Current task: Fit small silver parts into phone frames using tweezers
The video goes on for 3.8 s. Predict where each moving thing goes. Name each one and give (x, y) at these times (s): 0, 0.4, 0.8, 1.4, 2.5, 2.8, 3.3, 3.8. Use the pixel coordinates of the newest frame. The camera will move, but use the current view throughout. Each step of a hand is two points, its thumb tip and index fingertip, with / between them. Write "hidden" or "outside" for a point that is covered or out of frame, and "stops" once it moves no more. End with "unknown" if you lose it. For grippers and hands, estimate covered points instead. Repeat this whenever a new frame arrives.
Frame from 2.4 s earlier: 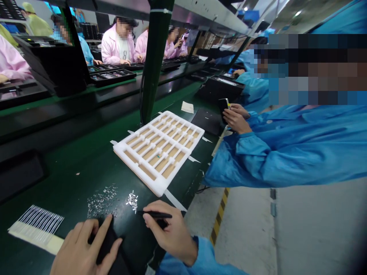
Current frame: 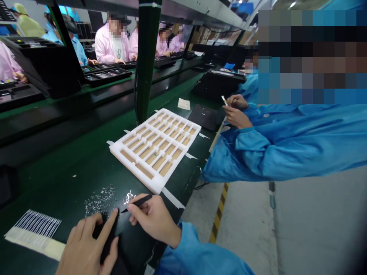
black tweezers: (137, 203) (137, 202) (151, 209) (148, 211) (140, 205) (138, 205) (141, 204) (135, 200)
right hand: (126, 208)/(128, 208) (126, 204)/(128, 205) (144, 210)/(140, 209) (141, 212)/(136, 211) (132, 207)/(129, 205) (130, 207)/(126, 206) (134, 206)/(129, 204) (124, 201)/(126, 203)

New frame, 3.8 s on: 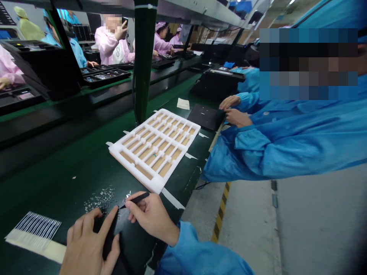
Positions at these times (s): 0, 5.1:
black tweezers: (134, 201) (138, 224)
left hand: (111, 231)/(115, 209) (112, 257)/(120, 240)
right hand: (122, 202)/(125, 204) (127, 227)/(123, 227)

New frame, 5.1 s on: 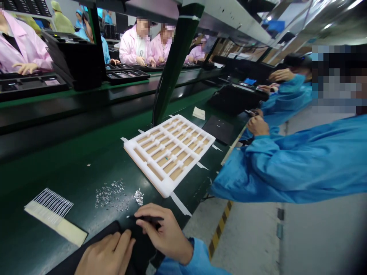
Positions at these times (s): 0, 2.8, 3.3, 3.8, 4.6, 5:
black tweezers: (147, 218) (159, 210) (152, 209) (131, 202) (160, 204) (154, 207)
right hand: (137, 219)/(133, 219) (148, 210)/(146, 208) (139, 209)/(138, 209) (120, 202)/(120, 206) (151, 202)/(148, 202) (145, 206)/(141, 203)

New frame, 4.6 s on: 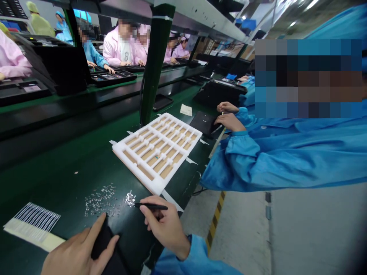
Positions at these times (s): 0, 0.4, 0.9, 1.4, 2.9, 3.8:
black tweezers: (151, 205) (145, 209) (138, 203) (147, 196) (138, 205) (141, 206)
right hand: (141, 205)/(139, 204) (136, 209)/(132, 207) (126, 205)/(126, 204) (133, 197)/(133, 196) (131, 204)/(126, 196) (135, 207)/(129, 199)

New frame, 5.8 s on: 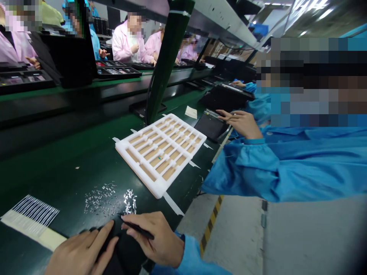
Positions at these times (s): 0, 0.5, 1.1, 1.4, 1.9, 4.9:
black tweezers: (138, 228) (146, 226) (138, 227) (139, 227) (138, 221) hidden
right hand: (129, 230)/(122, 217) (135, 230)/(129, 225) (128, 229)/(120, 225) (128, 229)/(120, 225) (128, 222)/(121, 220) unknown

